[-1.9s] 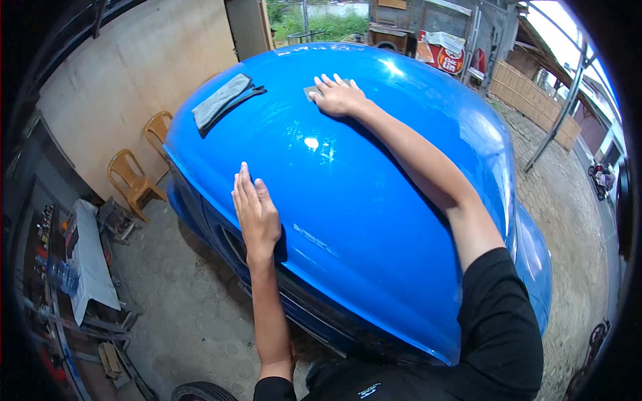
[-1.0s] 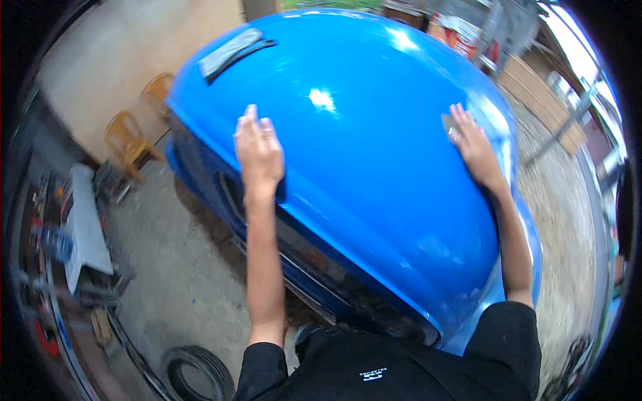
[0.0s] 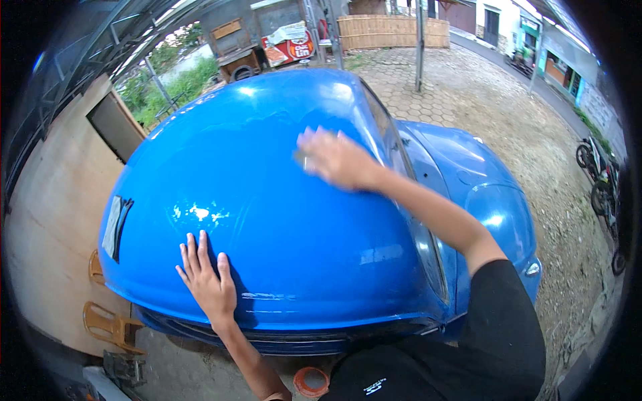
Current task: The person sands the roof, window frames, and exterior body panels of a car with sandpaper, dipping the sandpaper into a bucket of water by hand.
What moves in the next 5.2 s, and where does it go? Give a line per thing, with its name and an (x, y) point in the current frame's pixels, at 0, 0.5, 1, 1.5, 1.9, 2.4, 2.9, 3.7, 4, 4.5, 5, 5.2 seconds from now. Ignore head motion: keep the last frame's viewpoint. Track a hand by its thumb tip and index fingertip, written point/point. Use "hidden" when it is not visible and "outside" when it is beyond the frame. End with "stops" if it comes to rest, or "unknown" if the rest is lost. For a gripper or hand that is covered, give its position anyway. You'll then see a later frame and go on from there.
olive-gray sandpaper sheet: (309, 154) (304, 205) (244, 187) (189, 163) (172, 215) (153, 211) (220, 184) (283, 250) (309, 143) (270, 167) (276, 207) (271, 258)
left hand: (221, 254)/(202, 233) (219, 255)/(201, 235) (189, 233)/(175, 219) (153, 240)/(144, 231) (149, 254)/(139, 247) (142, 252)/(138, 246) (146, 247)/(140, 240) (188, 236)/(176, 219) (217, 248)/(203, 225) unknown
right hand: (310, 166)/(306, 141) (301, 221)/(287, 186) (244, 204)/(231, 178) (188, 180)/(183, 168) (173, 222)/(162, 212) (157, 225)/(151, 213) (232, 202)/(216, 187) (285, 255)/(263, 232) (302, 160)/(293, 144) (268, 196)/(253, 178) (262, 183)/(249, 166) (254, 234)/(234, 213)

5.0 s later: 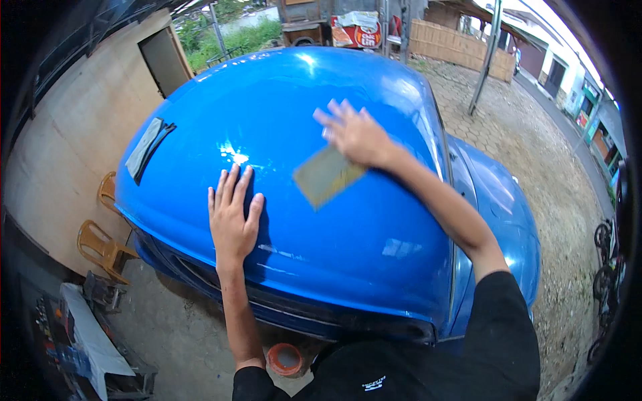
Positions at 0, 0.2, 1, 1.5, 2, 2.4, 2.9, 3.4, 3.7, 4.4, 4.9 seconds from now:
olive-gray sandpaper sheet: (329, 173) (311, 221) (243, 180) (244, 177) (262, 190) (259, 188) (260, 189) (267, 184) (269, 182) (240, 116) (255, 153)
left hand: (259, 195)/(250, 169) (258, 193)/(249, 167) (232, 175)/(230, 151) (228, 175)/(211, 153) (252, 202)/(253, 193) (259, 209)/(260, 197) (262, 211)/(263, 201) (276, 191)/(279, 161) (275, 188)/(277, 159) (248, 122)/(245, 105) (262, 159)/(257, 135)
right hand: (324, 145)/(314, 124) (304, 191)/(288, 165) (306, 127)/(307, 107) (316, 124)/(317, 105) (317, 125)/(318, 105) unknown

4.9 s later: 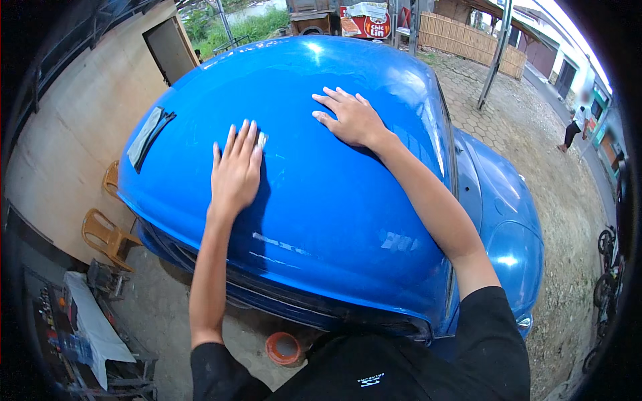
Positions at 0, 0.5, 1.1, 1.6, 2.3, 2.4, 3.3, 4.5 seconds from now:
olive-gray sandpaper sheet: (251, 143) (273, 110) (246, 193) (250, 104) (349, 183) (335, 161) (302, 133) (308, 129)
left hand: (258, 149)/(254, 125) (280, 118)/(274, 99) (197, 192)/(197, 167) (209, 209)/(195, 190) stops
right hand: (316, 117)/(317, 97) (319, 118)/(319, 100) (251, 211)/(234, 176) (235, 116)/(244, 93) (339, 211)/(333, 166) (329, 187)/(322, 145) (293, 143)/(288, 117) (312, 131)/(306, 108)

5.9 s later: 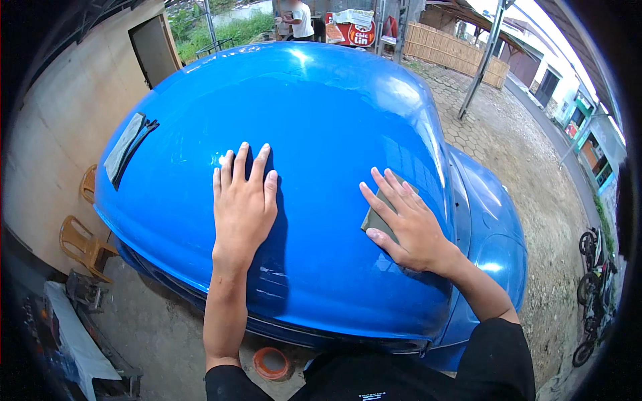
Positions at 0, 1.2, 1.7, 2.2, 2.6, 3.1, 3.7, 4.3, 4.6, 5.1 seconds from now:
olive-gray sandpaper sheet: (388, 208) (409, 237) (406, 207) (403, 182) (403, 232) hidden hidden (340, 271) (331, 266) (310, 256)
right hand: (369, 231)/(361, 185) (390, 260)/(386, 216) (354, 95)/(359, 80) (391, 193)/(387, 155) (390, 252)/(381, 209) (203, 137)/(206, 111) (166, 133)/(171, 111) (324, 311)/(304, 279) (321, 306)/(300, 273) (305, 241)/(304, 207)

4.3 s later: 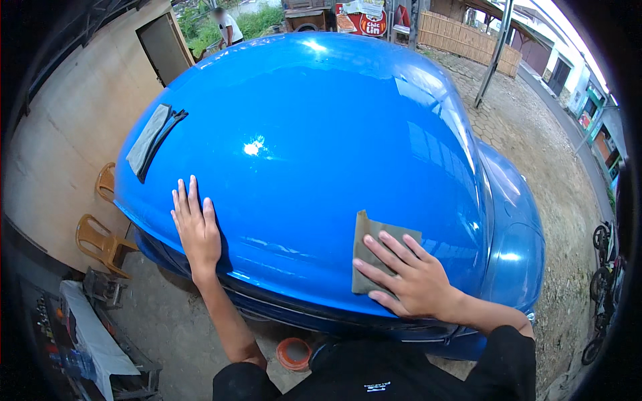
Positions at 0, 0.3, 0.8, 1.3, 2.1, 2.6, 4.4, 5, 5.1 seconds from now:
olive-gray sandpaper sheet: (383, 255) (375, 250) (356, 241) (359, 248) (358, 205) (281, 87) (369, 237) (274, 114) (289, 144)
left hand: (204, 197)/(190, 176) (211, 199)/(193, 179) (317, 228)/(309, 196) (330, 222)/(325, 212) (297, 210)/(315, 179) (255, 187)/(252, 160) (255, 197)/(241, 169) (242, 188)/(231, 161) (241, 188)/(231, 161)
right hand: (367, 295)/(348, 263) (364, 290)/(344, 258) (351, 226)/(350, 192) (357, 221)/(347, 192) (358, 246)/(335, 208) (254, 108)/(263, 83) (364, 283)/(340, 257) (254, 138)/(242, 124) (277, 175)/(259, 157)

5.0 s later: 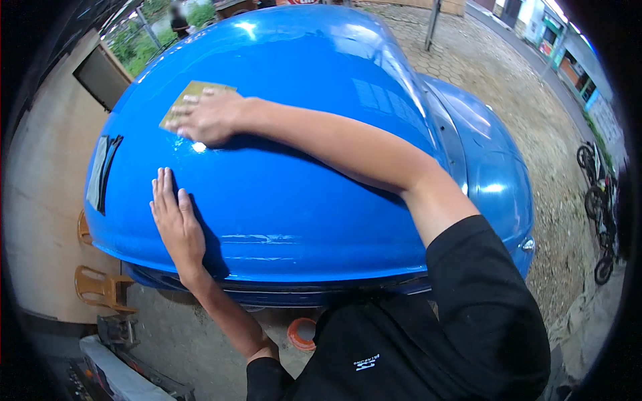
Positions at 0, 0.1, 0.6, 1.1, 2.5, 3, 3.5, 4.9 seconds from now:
olive-gray sandpaper sheet: (196, 108) (213, 133) (389, 202) (277, 62) (137, 188) (122, 241) (215, 245) (452, 244)
left hand: (181, 191)/(166, 168) (179, 191)/(166, 168) (181, 192)/(166, 169) (231, 179)/(214, 147) (158, 265)/(142, 255) (143, 277)/(136, 265) (158, 274)/(151, 256) (370, 246)/(381, 213)
right hand: (181, 139)/(170, 129) (208, 167)/(190, 155) (390, 248)/(369, 232) (267, 79)/(253, 68) (114, 245)/(100, 227) (139, 254)/(131, 245) (250, 279)/(227, 265) (435, 265)/(436, 249)

